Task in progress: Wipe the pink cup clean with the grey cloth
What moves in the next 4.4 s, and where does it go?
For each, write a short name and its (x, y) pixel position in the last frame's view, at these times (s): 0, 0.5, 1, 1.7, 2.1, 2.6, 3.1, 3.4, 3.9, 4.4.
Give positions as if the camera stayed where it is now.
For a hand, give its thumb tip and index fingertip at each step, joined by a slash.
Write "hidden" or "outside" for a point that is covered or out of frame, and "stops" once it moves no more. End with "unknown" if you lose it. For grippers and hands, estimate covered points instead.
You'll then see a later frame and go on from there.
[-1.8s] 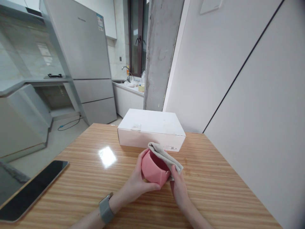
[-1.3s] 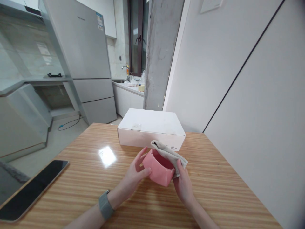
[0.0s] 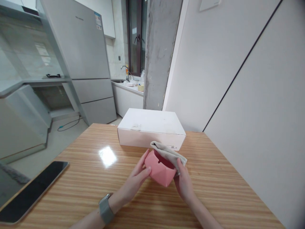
pink faceted cup: (160, 169) (159, 176) (156, 169) (157, 170) (156, 169) (153, 165) (154, 161) (150, 160) (154, 160) (156, 165)
folded grey cloth: (170, 156) (168, 158) (168, 158) (171, 158) (169, 158) (171, 160) (168, 168) (165, 167) (168, 168) (168, 171)
left hand: (149, 166)/(150, 150) (154, 188)/(154, 157) (161, 187)/(149, 151) (153, 184)/(150, 149) (162, 187)/(149, 149) (154, 175)/(147, 150) (144, 159)/(148, 156) (150, 161)/(143, 152) (144, 158)/(143, 150) (153, 169)/(148, 152)
right hand: (176, 156)/(167, 151) (175, 159)/(164, 154) (175, 161)/(166, 152) (179, 159)/(168, 152) (175, 160)/(165, 151) (175, 154)/(166, 153) (173, 155)/(162, 154) (172, 156)/(161, 154) (173, 156)/(164, 154) (175, 155)/(167, 147)

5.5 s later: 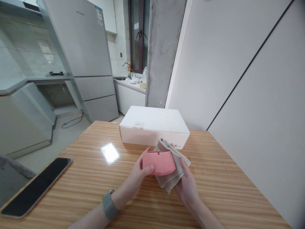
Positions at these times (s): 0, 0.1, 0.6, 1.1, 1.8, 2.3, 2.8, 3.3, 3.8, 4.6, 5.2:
pink faceted cup: (159, 163) (158, 163) (153, 161) (161, 160) (155, 163) (159, 160) (157, 160) (155, 164) (162, 160) (156, 165) (160, 161)
left hand: (153, 164)/(149, 146) (152, 164)/(150, 147) (153, 160)/(144, 146) (150, 158)/(150, 147) (153, 163)/(148, 145) (149, 156)/(148, 146) (148, 158)/(154, 151) (156, 166)/(147, 147) (152, 159)/(156, 151) (158, 168)/(147, 152) (150, 158)/(150, 147)
right hand: (181, 155)/(172, 146) (180, 155)/(171, 146) (172, 163)/(167, 150) (182, 153)/(175, 144) (173, 165)/(169, 151) (177, 156)/(172, 146) (179, 156)/(173, 145) (170, 169)/(168, 153) (182, 155)/(175, 146) (175, 161)/(168, 149) (183, 154)/(173, 145)

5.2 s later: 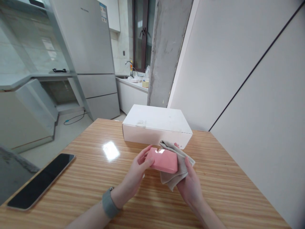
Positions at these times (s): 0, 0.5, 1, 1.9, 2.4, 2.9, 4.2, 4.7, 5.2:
pink faceted cup: (163, 160) (160, 164) (164, 162) (158, 165) (165, 162) (160, 164) (161, 163) (161, 166) (157, 165)
folded grey cloth: (179, 165) (177, 163) (179, 162) (174, 161) (181, 161) (176, 165) (178, 167) (177, 166) (173, 165)
left hand: (153, 157)/(152, 146) (158, 164)/(153, 151) (153, 159)/(154, 149) (160, 167)/(152, 149) (154, 160)/(153, 149) (155, 164)/(155, 151) (154, 165)/(155, 147) (161, 171)/(153, 148) (162, 171)/(151, 147)
right hand: (186, 154)/(176, 145) (180, 160)/(173, 147) (182, 157)/(175, 147) (175, 166)/(170, 151) (184, 156)/(176, 146) (178, 159)/(174, 147) (184, 155)/(173, 146) (179, 159)/(173, 147) (172, 166)/(171, 152)

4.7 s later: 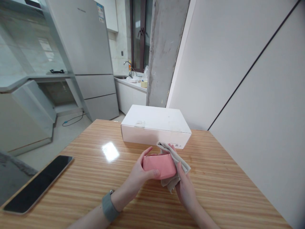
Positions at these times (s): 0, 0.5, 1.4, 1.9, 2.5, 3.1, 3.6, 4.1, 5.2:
folded grey cloth: (176, 166) (172, 165) (176, 169) (171, 164) (181, 159) (177, 161) (174, 166) hidden (174, 164)
left hand: (160, 172)/(152, 149) (161, 172)/(149, 147) (156, 165)/(151, 147) (158, 164)/(152, 149) (145, 149)/(159, 153) (157, 166)/(157, 155) (155, 159)/(157, 155) (155, 159)/(159, 151) (160, 169)/(156, 154)
right hand: (178, 159)/(172, 147) (171, 167)/(170, 152) (180, 156)/(169, 147) (171, 167)/(166, 153) (186, 152)/(181, 149) (181, 157)/(171, 153) (170, 172)/(167, 162) unknown

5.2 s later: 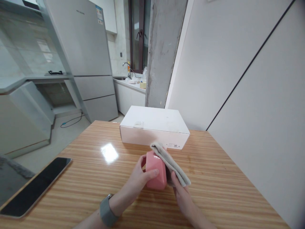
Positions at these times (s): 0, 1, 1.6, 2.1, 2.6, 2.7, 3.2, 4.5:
pink faceted cup: (156, 170) (160, 171) (159, 172) (161, 167) (161, 167) (161, 167) (158, 168) (155, 164)
left hand: (158, 169)/(154, 155) (167, 190)/(153, 149) (159, 175)/(153, 151) (165, 187)/(153, 149) (166, 186)/(150, 146) (164, 183)/(152, 146) (155, 163)/(154, 154) (150, 157)/(148, 151)
right hand: (170, 171)/(166, 161) (174, 162)/(166, 155) (173, 168)/(166, 158) (176, 159)/(168, 154) (176, 159)/(167, 154) (176, 160)/(168, 155) (171, 165)/(166, 158) (168, 169)/(165, 157)

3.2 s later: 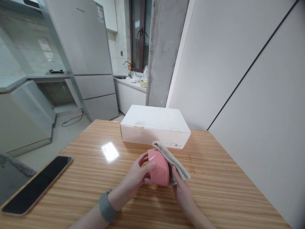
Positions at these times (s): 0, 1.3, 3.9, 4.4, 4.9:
pink faceted cup: (159, 167) (156, 164) (151, 157) (148, 151) (156, 162)
left hand: (156, 162)/(155, 153) (151, 156)/(149, 150) (148, 155)/(155, 153) (135, 143)/(154, 150) (153, 161)/(157, 155)

